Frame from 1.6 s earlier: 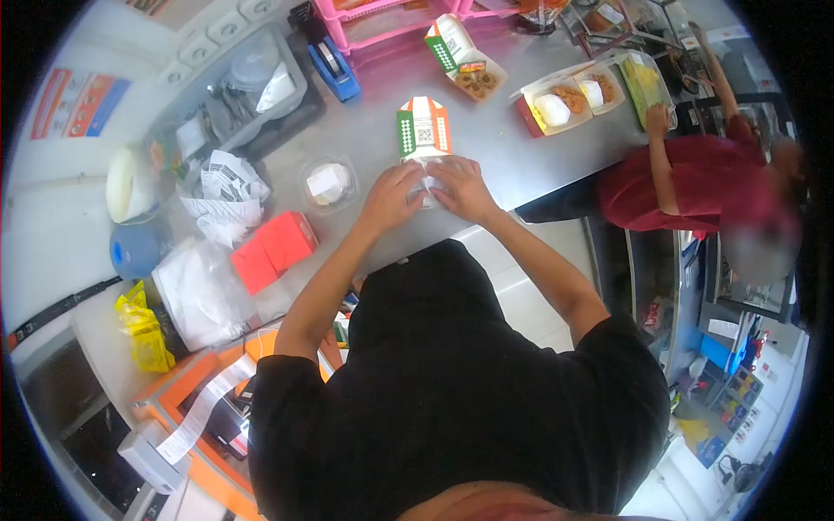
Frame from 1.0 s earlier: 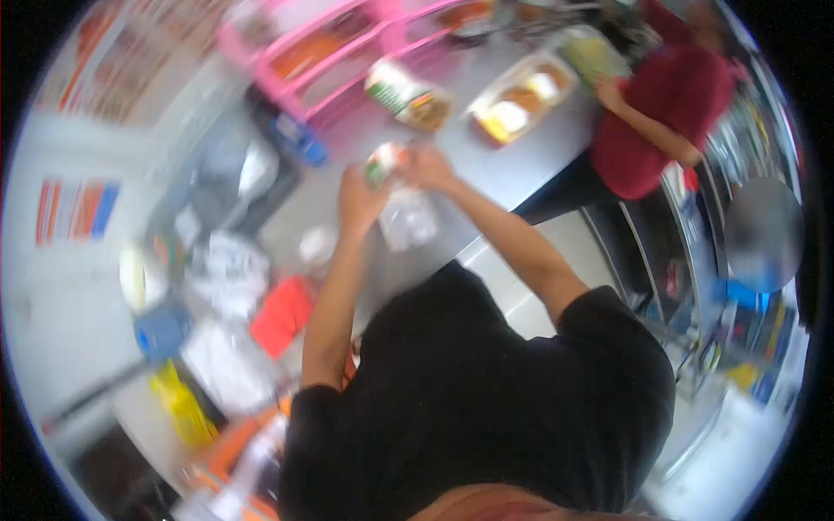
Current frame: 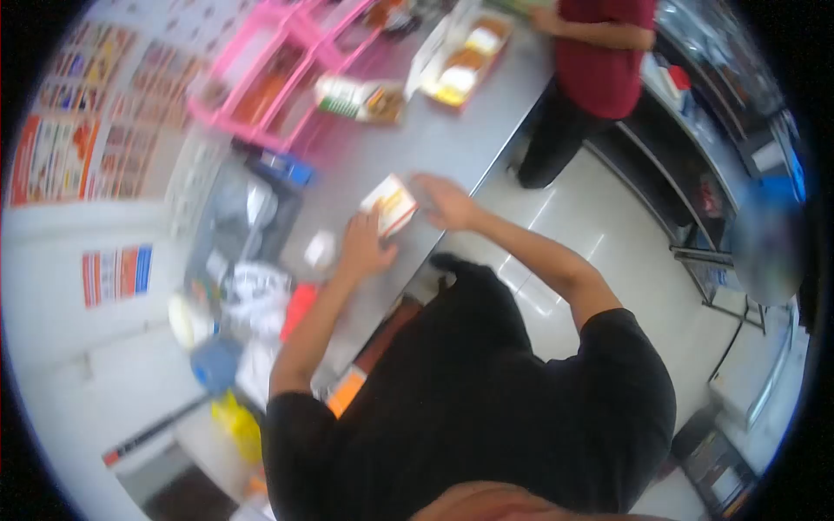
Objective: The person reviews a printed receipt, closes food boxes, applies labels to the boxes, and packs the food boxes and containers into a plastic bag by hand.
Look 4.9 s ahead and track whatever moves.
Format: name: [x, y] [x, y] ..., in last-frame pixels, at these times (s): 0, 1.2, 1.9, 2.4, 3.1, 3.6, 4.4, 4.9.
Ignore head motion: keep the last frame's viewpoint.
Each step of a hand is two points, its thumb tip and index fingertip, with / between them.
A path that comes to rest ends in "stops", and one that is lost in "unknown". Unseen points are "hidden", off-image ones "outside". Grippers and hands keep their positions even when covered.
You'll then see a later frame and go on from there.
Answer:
white, orange and green food box: [388, 206] [398, 200] [383, 216] [317, 192] stops
white, orange and green food box: [366, 100] [366, 100] [366, 100] [355, 121] [376, 182] [384, 179] stops
left hand: [394, 244]/[377, 207] [425, 201]/[381, 174] [404, 222]/[372, 195] [340, 195]/[318, 175] [353, 207]/[349, 179] [398, 192]/[375, 176] [411, 172]/[374, 164] [414, 184]/[365, 161]
right hand: [423, 215]/[412, 189] [423, 228]/[424, 215] [399, 206]/[396, 197] [371, 148]/[370, 144] [384, 156]/[363, 153] [411, 187]/[394, 167] [421, 196]/[414, 185] [406, 182]/[397, 158]

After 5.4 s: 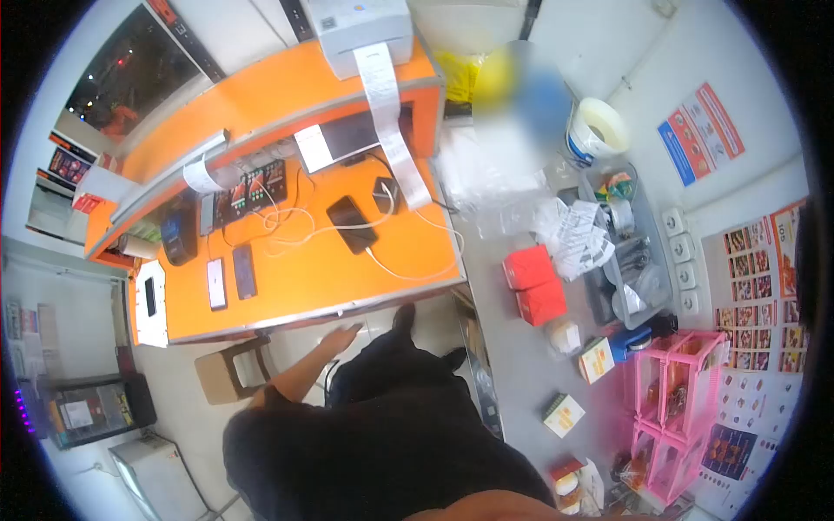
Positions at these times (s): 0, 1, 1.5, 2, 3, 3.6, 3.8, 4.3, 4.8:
long strip of printed labels: [388, 124] [398, 107] [393, 141] [387, 136] [396, 196] [399, 232] [396, 241] [393, 241] [393, 227]
left hand: [362, 324]/[351, 324] [298, 226]/[304, 219] [398, 185]/[397, 163] [389, 213]/[387, 193] [393, 276]/[395, 242] [390, 278]/[394, 267] [385, 262]/[388, 251] [386, 322]/[392, 314] [388, 317]/[391, 314]
right hand: [468, 428]/[470, 430] [393, 135]/[398, 133] [423, 218]/[430, 201] [403, 200]/[402, 166] [401, 273]/[407, 247] [400, 308]/[410, 281] [399, 324]/[405, 298] [395, 322]/[397, 304] [404, 309]/[412, 301]

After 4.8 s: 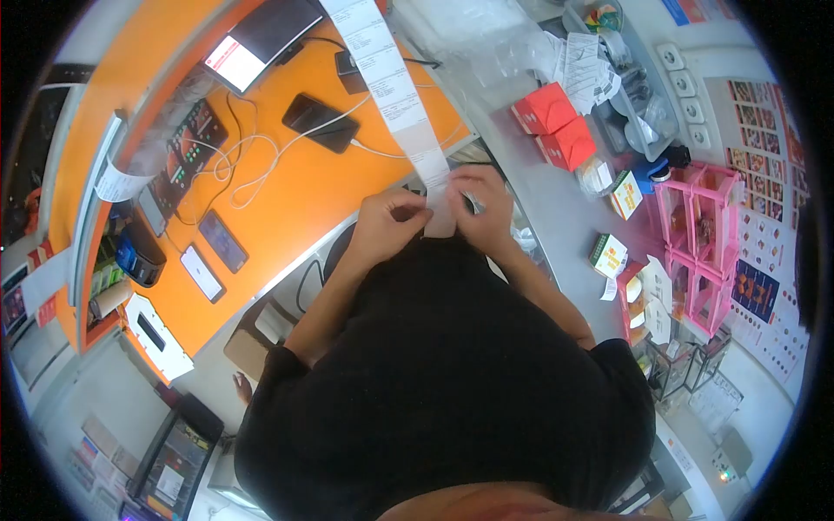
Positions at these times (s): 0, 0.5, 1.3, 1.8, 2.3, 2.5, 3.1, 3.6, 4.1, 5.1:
long strip of printed labels: [394, 102] [384, 67] [376, 54] [373, 47] [373, 48] [375, 44] [355, 33] [345, 8] [343, 8] outside
small white printed label: [439, 198] [382, 235] [364, 234] [366, 236] [373, 232] [372, 224] [355, 234] [339, 203] [362, 218] [350, 175]
small white printed label: hidden hidden [418, 136] [417, 137] [414, 164] [393, 166] [328, 175] [296, 151] [316, 173] hidden
small white printed label: hidden hidden hidden hidden hidden hidden [397, 111] [396, 95] [400, 107] [367, 110]
left hand: [425, 213]/[426, 208] [415, 197]/[414, 158] [407, 172]/[408, 160] [406, 175]/[409, 163] [403, 173]/[410, 158] [391, 167]/[394, 152] [396, 169]/[387, 129] [395, 132]/[386, 96] [400, 154]/[361, 86] [376, 153]/[393, 111]
right hand: [447, 197]/[456, 185] [430, 129]/[448, 96] [433, 168]/[417, 154] [431, 168]/[419, 156] [426, 164]/[422, 152] [490, 104]/[499, 94] [400, 97]/[412, 48] [410, 116]/[398, 85] [413, 147]/[404, 126] [391, 132]/[372, 120]

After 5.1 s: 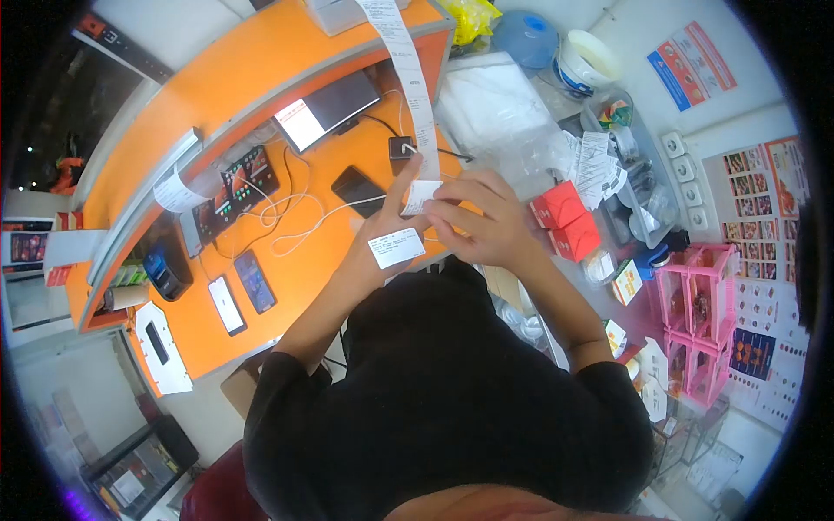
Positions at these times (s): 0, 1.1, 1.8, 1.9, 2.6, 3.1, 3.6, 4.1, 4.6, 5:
small red carton: [575, 237] [575, 237] [575, 237] [575, 237] [575, 237] [575, 237] [579, 238] [581, 237] [578, 239] [581, 276]
small white printed label: [396, 247] [389, 235] [403, 225] [408, 222] [496, 271] [567, 278] [567, 276] hidden hidden hidden
small white printed label: hidden [350, 194] [364, 192] [369, 190] [479, 222] [567, 248] [567, 259] [579, 263] [565, 259] [579, 258]
small white printed label: [421, 198] hidden hidden hidden hidden [550, 217] [560, 232] [569, 235] [560, 229] [578, 247]
small white printed label: hidden [431, 148] [430, 139] [429, 135] [509, 233] [587, 260] [575, 254] [578, 253] [577, 254] [578, 287]
left hand: [419, 233]/[438, 201] [416, 176]/[338, 114] [423, 172]/[355, 102] [427, 170]/[360, 99] [531, 228]/[506, 157] [586, 257]/[598, 219] [585, 258]/[592, 228] [591, 259]/[603, 231] [588, 260]/[596, 228] [601, 261]/[619, 241]
right hand: [439, 219]/[430, 208] [429, 170]/[429, 141] [442, 165]/[441, 155] [442, 160]/[442, 154] [528, 250]/[547, 243] [608, 260]/[607, 260] [599, 251]/[600, 251] [599, 256]/[600, 244] [587, 257]/[593, 219] [601, 278]/[601, 252]

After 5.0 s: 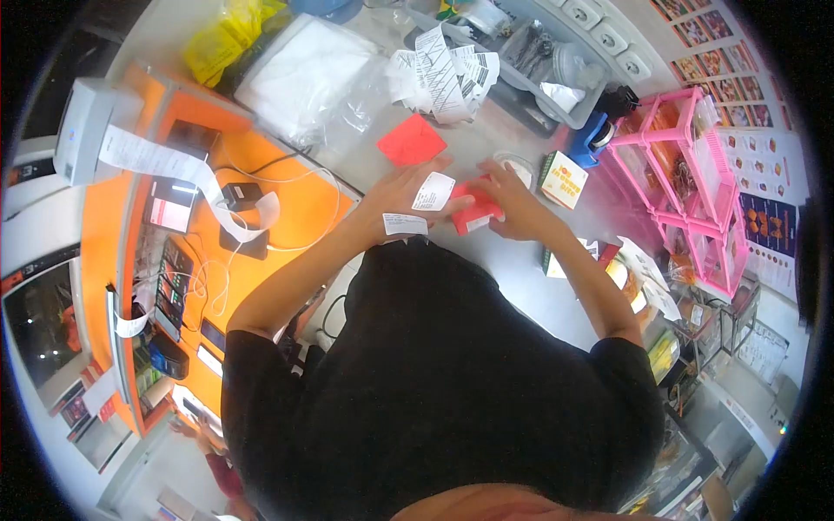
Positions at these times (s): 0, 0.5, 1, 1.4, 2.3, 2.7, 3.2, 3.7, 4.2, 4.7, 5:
white, orange and green food box: [563, 180] [563, 180] [563, 180] [563, 180] [563, 180] [563, 180] [563, 180] [567, 187] [559, 192] [575, 213] [584, 231]
white, orange and green food box: [555, 260] [555, 260] [555, 260] [555, 260] [555, 260] [555, 260] [555, 260] [569, 257] [572, 263] [576, 273] [576, 273]
small white printed label: hidden hidden [408, 229] [415, 223] [496, 256] [535, 272] [543, 231] [544, 201] [543, 193] [558, 210] [565, 228]
small white printed label: [405, 224] [406, 218] [395, 199] [395, 198] [410, 188] [558, 253] [648, 294] [643, 277] [637, 260] [631, 245] [629, 237]
small white printed label: [433, 191] [438, 178] [442, 162] [428, 161] [428, 152] [425, 158] stops
left hand: [449, 207]/[462, 170] [439, 207]/[461, 181] [426, 180]/[411, 149] [422, 172]/[417, 157] [440, 176]/[437, 158] [555, 261]/[580, 238] [566, 217]/[591, 192] [565, 204]/[591, 180] [573, 206]/[577, 179] [595, 223]/[581, 209] [604, 233]/[596, 214]
right hand: [492, 209]/[473, 180] [449, 175]/[451, 176] [448, 160]/[453, 166] [432, 159]/[440, 169] [453, 175]/[458, 160] [572, 272]/[572, 268] [648, 305]/[646, 299] [560, 284]/[588, 260] [557, 286]/[584, 264] [591, 256]/[622, 252] [593, 251]/[618, 244]

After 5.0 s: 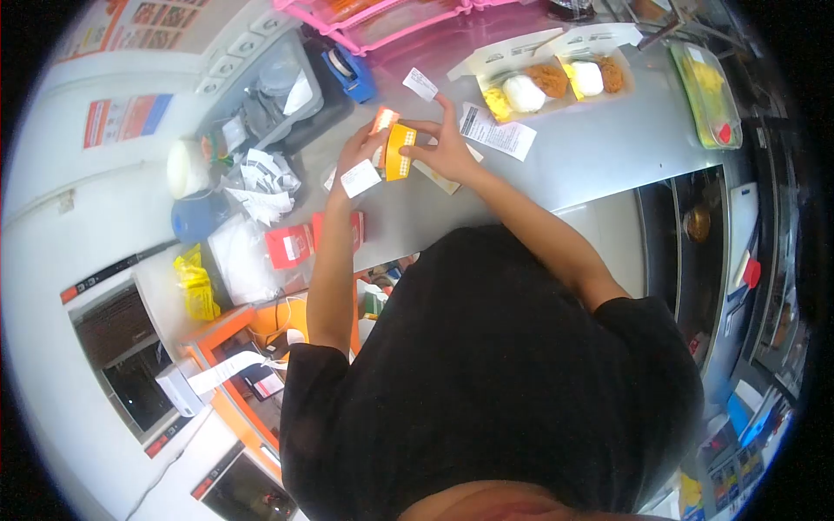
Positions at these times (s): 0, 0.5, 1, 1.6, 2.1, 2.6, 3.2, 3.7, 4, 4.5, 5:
white, orange and green food box: [392, 143] [388, 135] [381, 128] [367, 128] [363, 123] [372, 130] [363, 119] [358, 128] stops
white, orange and green food box: [447, 171] [447, 171] [447, 171] [447, 171] [447, 171] [447, 171] [447, 171] [446, 161] [435, 154] [413, 166] [405, 172]
small white printed label: [360, 178] [360, 181] [359, 184] [348, 187] [353, 186] [349, 184] [378, 149] [498, 120] [496, 157] [417, 164] [415, 174]
small white printed label: [420, 85] [421, 74] [396, 104] [364, 138] [367, 122] [372, 128] hidden hidden hidden hidden hidden
left hand: [384, 131]/[382, 120] [385, 129]/[371, 118] [381, 133]/[362, 117] [371, 146]/[356, 112] [374, 141]/[354, 108] [383, 145]/[360, 113] [390, 120]/[337, 106] [455, 184]/[432, 148] [452, 172]/[428, 146] [392, 180]/[405, 154] [419, 185]/[401, 160]
right hand: [404, 149]/[434, 98] [393, 134]/[434, 88] [406, 106]/[407, 94] [368, 125]/[367, 119] [364, 126]/[368, 110] [366, 124]/[366, 103] [390, 122]/[395, 125] [506, 121]/[505, 121] [505, 155]/[506, 153] [419, 167]/[427, 157] [411, 162]/[421, 134]

